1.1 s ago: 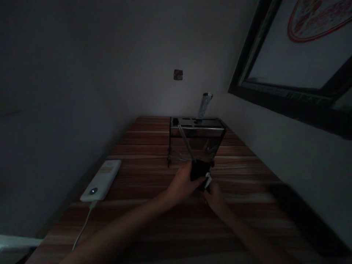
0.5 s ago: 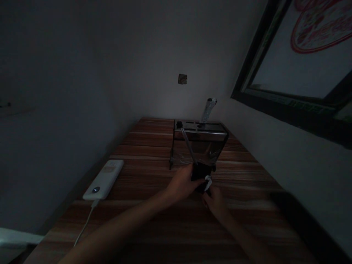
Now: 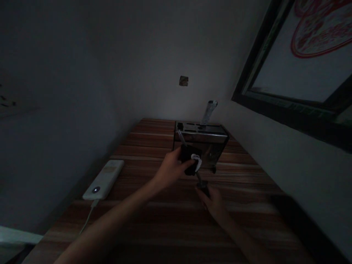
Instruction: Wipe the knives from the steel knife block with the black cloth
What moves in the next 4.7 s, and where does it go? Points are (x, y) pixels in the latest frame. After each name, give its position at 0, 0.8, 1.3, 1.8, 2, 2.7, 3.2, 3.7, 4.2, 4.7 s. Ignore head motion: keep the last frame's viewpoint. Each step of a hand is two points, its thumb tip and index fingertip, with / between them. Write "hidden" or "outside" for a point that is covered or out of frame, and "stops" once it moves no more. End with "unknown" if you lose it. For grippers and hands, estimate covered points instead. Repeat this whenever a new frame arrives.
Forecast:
black cloth with white edge: (191, 158) (175, 141) (200, 170) (204, 178) (203, 177) (180, 144) (173, 139) (189, 155) (204, 178) (200, 173)
left hand: (194, 161)/(193, 153) (180, 143)/(177, 137) (203, 176)/(203, 167) (205, 185)/(205, 170) (205, 184)/(204, 171) (184, 148)/(180, 140) (178, 141)/(174, 135) (193, 158)/(190, 150) (207, 186)/(205, 173) (202, 176)/(201, 168)
right hand: (196, 188)/(200, 196) (195, 191)/(195, 196) (198, 191)/(201, 200) (201, 195)/(204, 201) (201, 194)/(202, 199) (195, 189)/(197, 196) (195, 191)/(195, 194) (196, 189)/(198, 197) (201, 194)/(202, 199) (198, 190)/(201, 197)

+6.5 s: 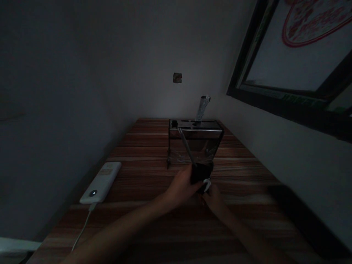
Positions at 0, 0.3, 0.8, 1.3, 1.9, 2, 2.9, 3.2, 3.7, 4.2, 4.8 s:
black cloth with white edge: (202, 175) (201, 175) (187, 156) (153, 133) (151, 130) (163, 136) (197, 173) (198, 173) (198, 173) (197, 173) (188, 159)
honing steel with black handle: (193, 161) (192, 160) (189, 161) (181, 163) (192, 162) (194, 159) (191, 157) (193, 157) (190, 159) stops
left hand: (204, 183)/(202, 169) (201, 181)/(201, 169) (188, 160)/(187, 151) (157, 132)/(153, 128) (154, 130)/(153, 126) (165, 139)/(164, 134) (202, 182)/(200, 171) (201, 180)/(201, 171) (202, 179)/(200, 170) (201, 177)/(198, 169) (192, 162)/(190, 154)
right hand: (198, 190)/(201, 196) (197, 190)/(200, 196) (192, 185)/(197, 195) (191, 188)/(193, 194) (198, 186)/(200, 186) (200, 186)/(200, 185) (200, 187)/(200, 197) (200, 186)/(200, 193) (198, 185)/(199, 191) (198, 188)/(196, 188) (194, 185)/(195, 190)

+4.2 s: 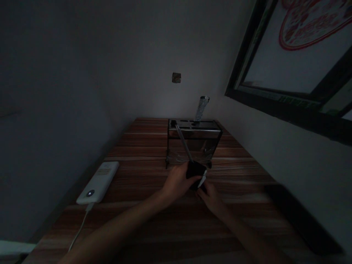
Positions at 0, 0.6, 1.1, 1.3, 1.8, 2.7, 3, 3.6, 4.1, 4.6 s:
black cloth with white edge: (196, 173) (188, 159) (162, 136) (161, 136) (179, 151) (199, 174) (194, 169) (161, 137) (162, 138) (196, 171)
honing steel with black handle: (191, 158) (189, 160) (183, 164) (183, 164) (189, 166) (192, 159) (190, 156) (183, 165) (184, 165) (191, 157)
left hand: (200, 177)/(197, 168) (191, 161)/(190, 153) (167, 136)/(162, 132) (167, 135)/(163, 132) (185, 152)/(181, 146) (200, 179)/(198, 170) (197, 173)/(195, 165) (168, 137)/(164, 134) (169, 138)/(165, 134) (199, 175)/(197, 167)
right hand: (196, 187)/(195, 187) (193, 184)/(194, 189) (190, 188)/(192, 192) (190, 188)/(192, 192) (191, 187)/(195, 193) (196, 189)/(197, 193) (193, 186)/(195, 191) (189, 188)/(194, 194) (190, 189)/(196, 195) (193, 188)/(196, 195)

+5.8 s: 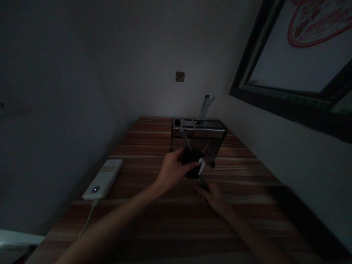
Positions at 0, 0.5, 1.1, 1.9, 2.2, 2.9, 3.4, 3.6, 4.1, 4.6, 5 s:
black cloth with white edge: (193, 161) (166, 138) (192, 159) (201, 175) (197, 169) (165, 136) (173, 141) (189, 156) (199, 174) (198, 173) (182, 151)
honing steel with black handle: (194, 159) (187, 164) (193, 160) (193, 160) (191, 157) (186, 164) (190, 165) (193, 162) (191, 160) (192, 159) (191, 163)
left hand: (198, 163)/(195, 155) (174, 136)/(168, 131) (197, 160)/(193, 153) (205, 179)/(202, 169) (202, 172)/(199, 164) (173, 136)/(167, 132) (180, 141)/(175, 136) (195, 157)/(190, 152) (204, 178)/(201, 170) (203, 176)/(199, 167) (189, 152)/(184, 147)
right hand: (194, 186)/(200, 195) (192, 189)/(200, 197) (194, 187)/(200, 195) (198, 190)/(201, 193) (195, 187)/(198, 193) (193, 188)/(200, 196) (193, 188)/(200, 196) (194, 186)/(200, 195) (200, 190)/(201, 193) (198, 188)/(200, 193) (193, 186)/(200, 195)

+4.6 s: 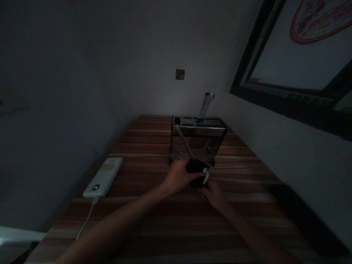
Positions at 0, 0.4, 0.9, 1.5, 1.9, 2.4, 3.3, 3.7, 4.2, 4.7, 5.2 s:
black cloth with white edge: (198, 171) (182, 149) (163, 133) (201, 174) (198, 172) (179, 147) (200, 173) (200, 174) (182, 150) (159, 133) (203, 179)
honing steel with black handle: (192, 157) (191, 162) (187, 161) (194, 160) (192, 158) (190, 160) (194, 158) (192, 160) (191, 163) (185, 162) (195, 164)
left hand: (203, 174)/(199, 166) (189, 150)/(184, 145) (171, 131)/(166, 128) (206, 179)/(202, 169) (204, 176)/(199, 167) (186, 146)/(181, 142) (206, 177)/(202, 167) (205, 178)/(201, 169) (189, 151)/(184, 145) (166, 129)/(162, 126) (207, 182)/(204, 173)

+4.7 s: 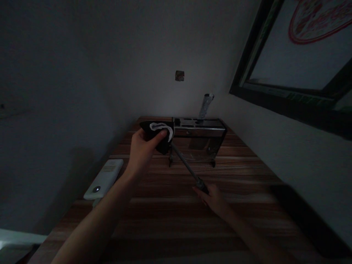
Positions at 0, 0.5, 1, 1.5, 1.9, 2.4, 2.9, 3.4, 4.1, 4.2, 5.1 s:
black cloth with white edge: (159, 134) (204, 180) (199, 175) (171, 141) (164, 136) (203, 178) (200, 176) (188, 159) (161, 136) (162, 136) (200, 175)
honing steel with black handle: (185, 163) (195, 164) (192, 160) (189, 165) (187, 163) (195, 164) (193, 162) (191, 160) (186, 163) (186, 163) (192, 160)
left hand: (165, 131)/(162, 127) (208, 183)/(204, 174) (204, 178)/(200, 171) (177, 141)/(173, 137) (171, 135)/(166, 131) (208, 183)/(204, 173) (206, 181)/(203, 173) (195, 161)/(190, 156) (169, 134)/(164, 130) (170, 134)/(166, 130) (206, 179)/(201, 170)
right hand: (194, 188)/(200, 196) (201, 190)/(202, 194) (200, 188)/(202, 193) (194, 186)/(201, 195) (194, 186)/(201, 195) (199, 190)/(202, 195) (200, 190)/(204, 196) (195, 185)/(202, 195) (193, 187)/(201, 196) (194, 187)/(200, 196) (201, 191)/(202, 194)

